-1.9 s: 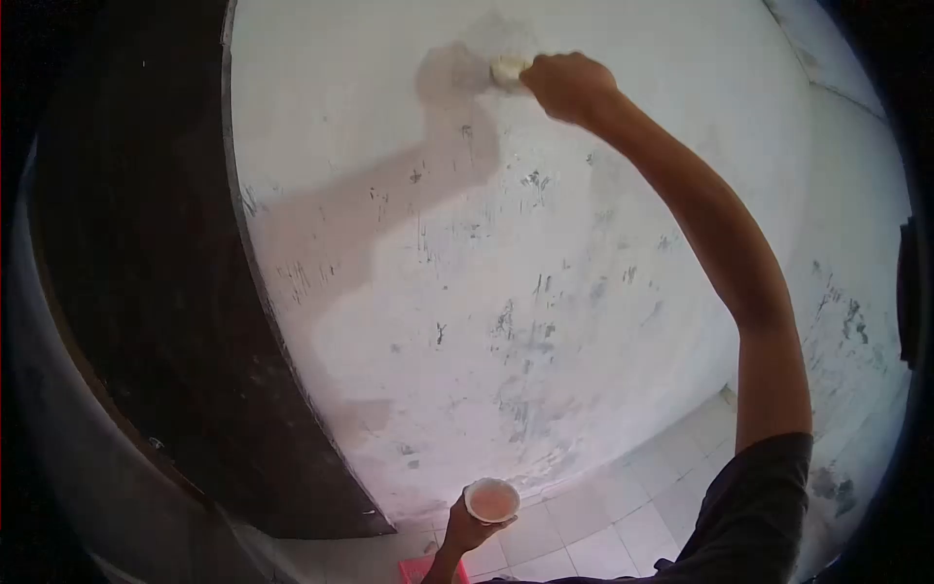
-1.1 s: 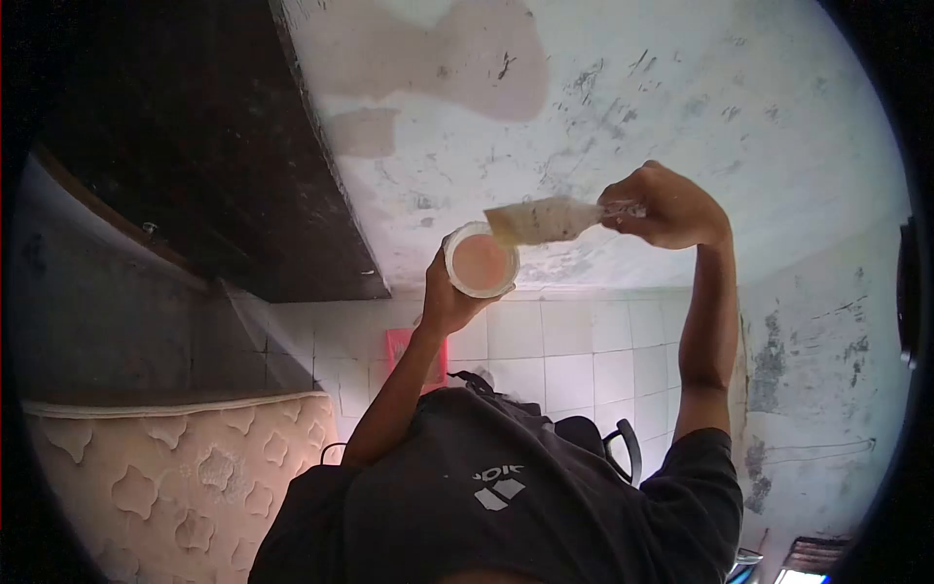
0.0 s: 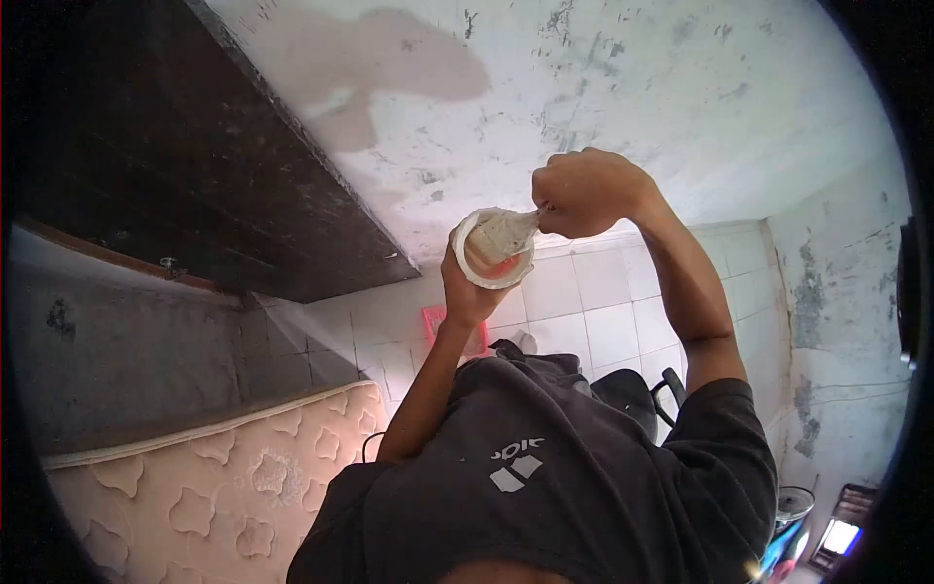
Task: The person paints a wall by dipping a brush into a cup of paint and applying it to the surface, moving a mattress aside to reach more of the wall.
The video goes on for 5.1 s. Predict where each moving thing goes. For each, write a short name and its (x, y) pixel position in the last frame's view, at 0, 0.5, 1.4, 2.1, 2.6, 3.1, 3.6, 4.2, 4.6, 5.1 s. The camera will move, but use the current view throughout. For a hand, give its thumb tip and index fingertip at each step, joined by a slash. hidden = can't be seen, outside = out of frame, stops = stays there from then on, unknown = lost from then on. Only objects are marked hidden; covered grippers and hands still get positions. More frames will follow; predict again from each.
white paint cup: (493, 250) (495, 248) (494, 249) (482, 207) (476, 224) (482, 230) (492, 241) (498, 248) stops
left hand: (525, 267)/(485, 217) (531, 272)/(487, 221) (524, 268)/(490, 221) (518, 231)/(475, 189) (509, 248)/(471, 209) (513, 256)/(476, 214) (523, 267)/(488, 225) (527, 275)/(492, 234) stops
right hand: (550, 218)/(568, 210) (555, 231)/(560, 228) (564, 234)/(553, 223) unknown

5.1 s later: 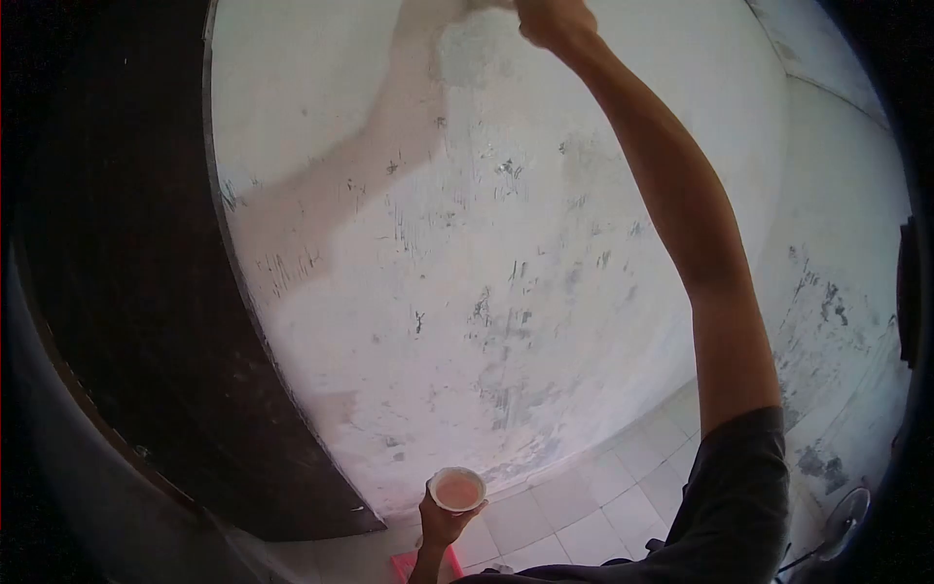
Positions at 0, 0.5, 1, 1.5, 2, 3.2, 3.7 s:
paintbrush with pale handle: (499, 3) (506, 112) (470, 13) (475, 9) (501, 116) hidden (515, 103)
right hand: (531, 10)/(533, 16) (541, 90)/(529, 86) outside/(505, 1) (508, 1)/(509, 4) (549, 118)/(539, 111) outside (553, 112)/(553, 108)

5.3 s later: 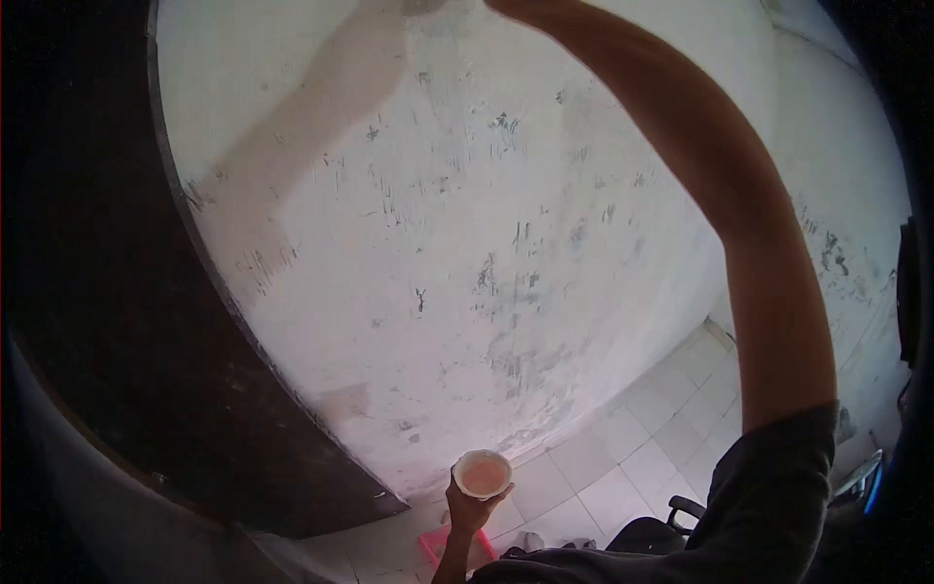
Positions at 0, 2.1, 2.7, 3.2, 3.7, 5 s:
paintbrush with pale handle: hidden hidden (510, 204) (480, 487) (449, 534) (438, 544)
white paint cup: (482, 476) (467, 480) (466, 516) (430, 542) (416, 535) (431, 547)
left hand: (511, 486)/(477, 463) (496, 492)/(460, 468) (497, 528)/(460, 502) (457, 551)/(419, 525) (444, 542)/(404, 521) (456, 557)/(414, 533)
right hand: outside outside (555, 227)/(558, 220) (510, 506)/(512, 516) (480, 536)/(493, 535) (451, 542)/(474, 535)

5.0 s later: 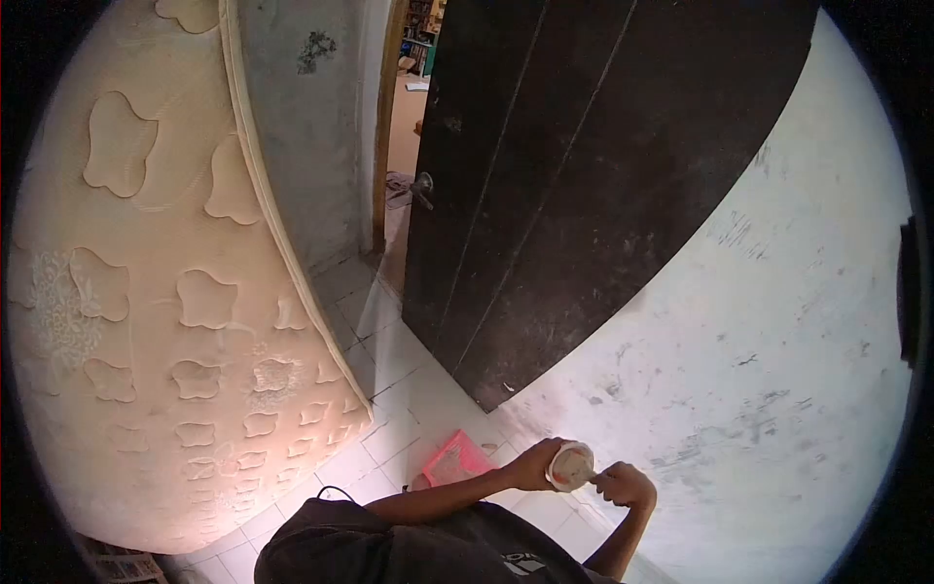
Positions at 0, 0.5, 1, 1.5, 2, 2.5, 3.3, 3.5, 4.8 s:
paintbrush with pale handle: (579, 470) (557, 447) (490, 425) (532, 431) (607, 477) (664, 512) (707, 526) (713, 528) (828, 447)
white paint cup: (569, 466) (553, 443) (486, 422) (524, 426) (598, 465) (654, 504) (694, 513) (695, 514) (714, 494)
left hand: (567, 488)/(578, 448) (554, 469)/(558, 425) (499, 447)/(484, 403) (531, 451)/(526, 407) (596, 491)/(610, 457) (649, 525)/(664, 496) (689, 532)/(701, 504) (691, 534)/(702, 506) (712, 515)/(718, 486)
right hand: (592, 480)/(600, 493) (575, 459)/(585, 473) (511, 430)/(528, 438) (551, 443)/(561, 450) (616, 497)/(628, 492) (664, 529)/(669, 530) (708, 546)/(705, 546) (715, 546)/(705, 553) (811, 468)/(820, 460)

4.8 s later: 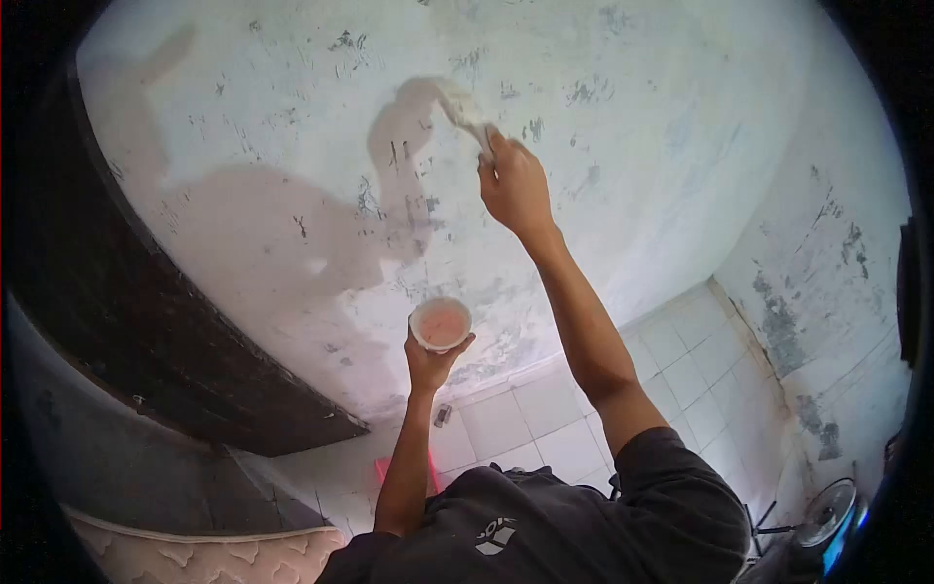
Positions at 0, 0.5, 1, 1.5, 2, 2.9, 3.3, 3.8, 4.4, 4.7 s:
paintbrush with pale handle: (468, 117) (459, 102) (486, 163) (493, 67) (490, 200) (528, 107) (525, 211) (543, 113) (543, 147) (542, 200)
white paint cup: (441, 326) (436, 347) (434, 361) (441, 364) (440, 369) (434, 377) (448, 375) (452, 372) (458, 376) (449, 378)
left hand: (471, 338)/(439, 312) (466, 360)/(433, 334) (464, 372)/(431, 350) (470, 377)/(438, 353) (469, 382)/(438, 359) (464, 390)/(433, 366) (476, 389)/(446, 364) (480, 386)/(450, 362) (484, 391)/(455, 365) (476, 392)/(447, 367)
right hand: (485, 159)/(487, 136) (473, 157)/(480, 124) (512, 190)/(513, 185) (513, 105)/(514, 95) (514, 228)/(515, 223) (542, 150)/(548, 132) (550, 230)/(550, 225) (561, 142)/(564, 140) (557, 184)/(558, 176) (563, 214)/(564, 208)

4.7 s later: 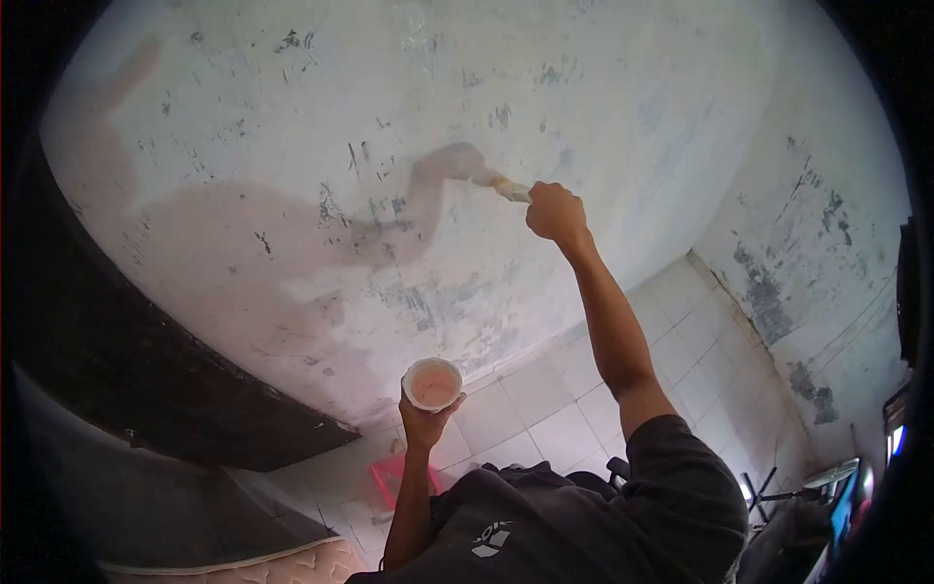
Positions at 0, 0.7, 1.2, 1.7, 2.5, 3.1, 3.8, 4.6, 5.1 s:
paintbrush with pale handle: (514, 191) outside (434, 108) (423, 69) outside (386, 1) outside (395, 33) hidden
white paint cup: (432, 385) (429, 384) (421, 389) (422, 391) (434, 399) (437, 396) (445, 401) (451, 399) hidden
left hand: (461, 398)/(429, 374) (458, 397)/(425, 374) (450, 404)/(417, 379) (451, 404)/(417, 379) (464, 411)/(428, 385) (466, 409)/(432, 384) (474, 414)/(438, 387) (478, 414)/(444, 386) unknown
right hand: (537, 204)/(538, 198) (495, 32)/(492, 19) (476, 134)/(471, 128) (461, 80)/(461, 74) outside (431, 6)/outside outside (433, 6)/(439, 2) unknown

